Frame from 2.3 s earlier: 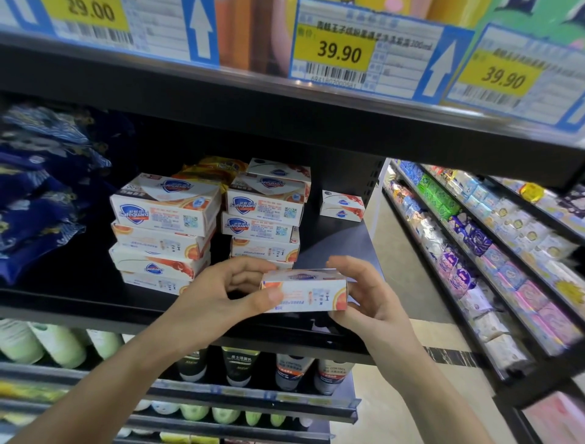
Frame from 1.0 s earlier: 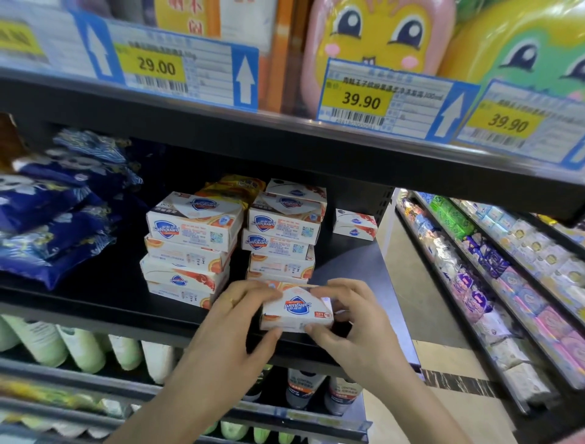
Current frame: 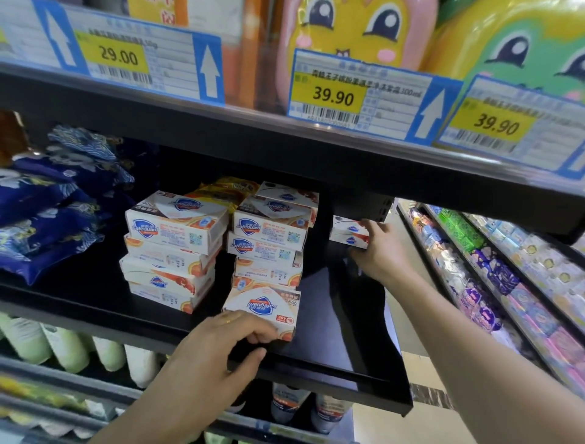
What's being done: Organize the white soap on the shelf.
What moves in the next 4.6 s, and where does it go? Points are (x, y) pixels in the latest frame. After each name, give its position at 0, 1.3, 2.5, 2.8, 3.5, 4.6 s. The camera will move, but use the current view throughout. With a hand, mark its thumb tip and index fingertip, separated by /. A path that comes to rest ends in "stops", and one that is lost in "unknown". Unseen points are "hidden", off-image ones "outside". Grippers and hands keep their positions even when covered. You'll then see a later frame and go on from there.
white soap box with orange trim: (262, 308) (238, 318) stops
white soap box with red pomegranate print: (351, 232) (323, 348) (269, 331) (278, 309) (277, 314) (273, 320)
left hand: (262, 358)/(273, 341) (305, 348)/(298, 322) (243, 347)/(247, 302) (227, 303)/(243, 271) (258, 311)/(260, 298) (230, 344)/(235, 280)
right hand: (352, 247)/(360, 221) (338, 384)/(347, 322) (292, 338)/(291, 305) (297, 349)/(311, 290) (296, 362)/(316, 285) (297, 346)/(305, 296)

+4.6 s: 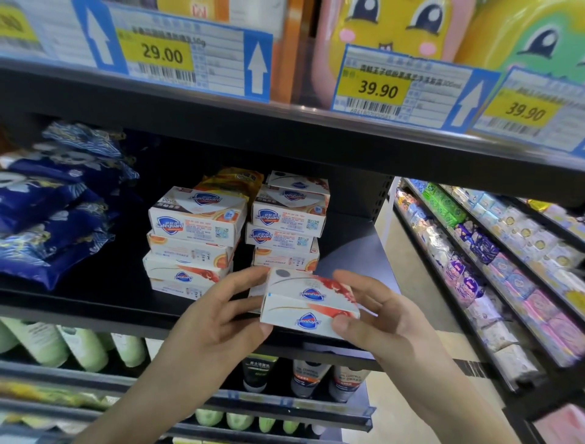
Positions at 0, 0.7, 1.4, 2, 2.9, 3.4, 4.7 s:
white soap box with orange trim: (261, 288) (261, 288) (261, 288) (261, 288) (326, 295) (354, 297) (365, 214)
white soap box with red pomegranate print: (309, 303) (274, 275) (265, 270) (284, 272) (366, 220) (373, 222) (373, 222)
left hand: (268, 328)/(266, 269) (237, 327)/(244, 290) (242, 324)/(252, 292) (239, 320)/(247, 282) unknown
right hand: (335, 325)/(332, 279) (313, 300)/(327, 265) (302, 298)/(317, 258) (316, 300)/(332, 261) (360, 229)/(370, 211) (364, 225)/(363, 215) (352, 220)/(356, 204)

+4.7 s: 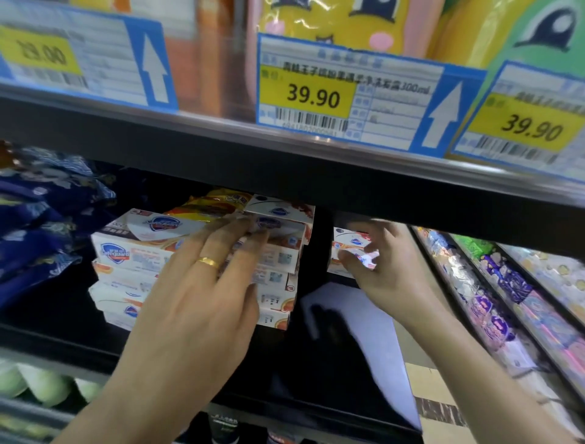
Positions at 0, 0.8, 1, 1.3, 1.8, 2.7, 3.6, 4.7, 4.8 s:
white soap box with brown trim: (146, 240) (136, 245) (127, 244) (284, 371) (364, 303) (368, 329) stops
white soap box with brown trim: (272, 241) (264, 241) (269, 242) (386, 274) (360, 236) hidden hidden (361, 226) (361, 226)
white soap box with brown trim: (269, 276) (269, 276) (269, 276) (269, 276) (269, 276) (269, 276) (261, 273) (352, 272) (352, 273)
white soap box with red pomegranate print: (280, 211) (280, 211) (280, 211) (280, 211) (280, 211) (275, 220) (338, 217) (361, 245) (361, 245)
left hand: (242, 281)/(249, 235) (139, 276)/(150, 219) (137, 282)/(133, 212) outside/(301, 317) (357, 310)/(351, 277) (314, 308)/(321, 266) (266, 274)/(261, 223) (369, 324)/(362, 285) (368, 326)/(362, 281)
right hand: (340, 253)/(347, 235) (265, 271)/(269, 234) (273, 275)/(278, 236) (380, 306)/(396, 278) (362, 250)/(369, 248) (306, 216)/(305, 209) (343, 227)/(350, 220) (368, 254)/(365, 236) (367, 255)/(366, 234)

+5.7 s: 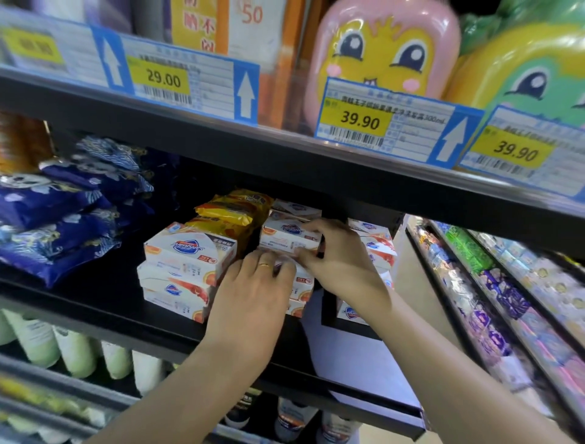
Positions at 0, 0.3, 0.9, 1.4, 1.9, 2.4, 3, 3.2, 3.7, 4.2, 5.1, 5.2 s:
white soap box with orange trim: (288, 277) (290, 276) (294, 275) (358, 280) (369, 266) (378, 254) (370, 265) (370, 265) (370, 265) hidden hidden hidden
white soap box with orange trim: (291, 233) (295, 228) (368, 245) (382, 242) (377, 231) (373, 221) (376, 223) (376, 223) hidden hidden hidden hidden
white soap box with orange trim: (292, 308) (292, 308) (292, 308) (292, 308) (292, 308) (292, 308) (289, 293) (288, 292) (337, 298) (394, 292) (387, 296) (387, 296)
white soap box with brown trim: (297, 211) (297, 211) (297, 211) (297, 211) (297, 211) (297, 211) (295, 219) (297, 216) (376, 224) (378, 235) stops
left hand: (277, 292)/(286, 256) (280, 286)/(290, 250) (285, 280)/(294, 238) (342, 287)/(350, 242) unknown
right hand: (297, 248)/(301, 221) (303, 248)/(304, 217) (377, 264)/(376, 241) (393, 255)/(394, 234) unknown

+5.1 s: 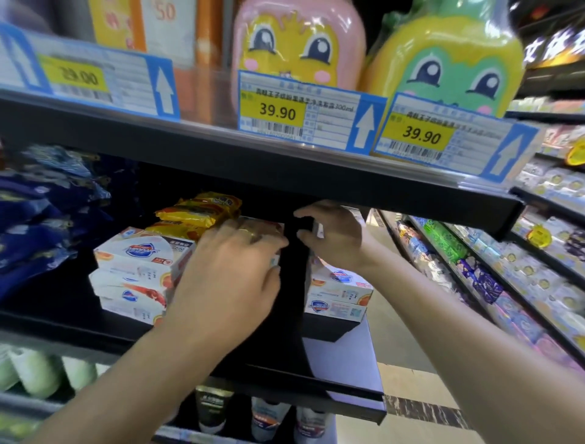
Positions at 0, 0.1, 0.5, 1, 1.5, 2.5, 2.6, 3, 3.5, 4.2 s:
white soap box with brown trim: (252, 246) (252, 246) (235, 245) (233, 247) (330, 234) (339, 233) (339, 233) (335, 227) hidden hidden
white soap box with orange trim: (142, 256) (142, 256) (151, 263) (166, 261) (283, 288) (354, 272) (355, 272) (344, 271) (342, 270) (338, 267)
white soap box with red pomegranate print: (131, 291) (131, 291) (131, 291) (131, 291) (131, 291) (131, 291) (131, 291) (131, 291) (137, 276) (163, 265)
white soap box with red pomegranate print: (258, 229) (258, 229) (258, 229) (258, 229) (258, 229) (258, 229) (258, 229) (258, 229) (254, 233) (269, 206)
left hand: (267, 279)/(275, 251) (235, 270)/(239, 243) (174, 282)/(170, 243) (174, 285)/(174, 247) (298, 309)/(309, 281) (334, 305)/(355, 271) (339, 295)/(359, 268) (319, 281)/(331, 252) (163, 303)/(150, 260) (192, 291)/(178, 253)
right hand: (302, 232)/(297, 215) (288, 238)/(287, 216) (240, 263)/(245, 233) (249, 271)/(246, 237) (340, 255)/(334, 222) (344, 230)/(341, 240) (344, 233)/(343, 243) (331, 226)/(326, 230) (260, 245)/(253, 220) (274, 215)/(269, 197)

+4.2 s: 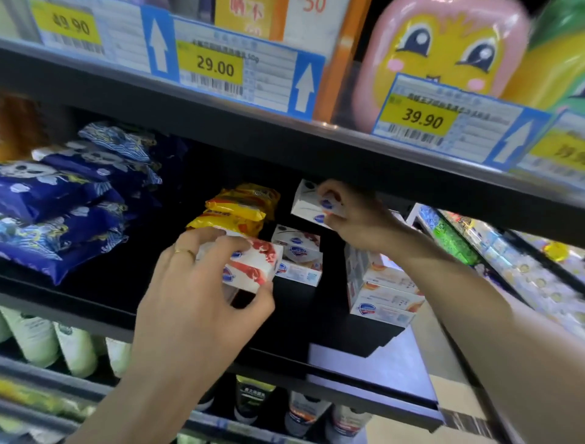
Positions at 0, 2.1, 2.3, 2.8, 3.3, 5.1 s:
white soap box with red pomegranate print: (320, 204) hidden (393, 220) (393, 220) (393, 220) hidden
white soap box with orange trim: (197, 297) (197, 297) (216, 286) (214, 302) (232, 292) hidden
left hand: (266, 290)/(247, 249) (286, 256)/(303, 234) (245, 275)/(246, 263) (211, 314)/(239, 279) (240, 309)/(256, 267) (294, 300)/(302, 274)
right hand: (325, 214)/(320, 194) (321, 209)/(313, 212) (291, 251)/(296, 245) (291, 279)/(286, 247) (305, 268)/(293, 236) (325, 214)/(313, 209)

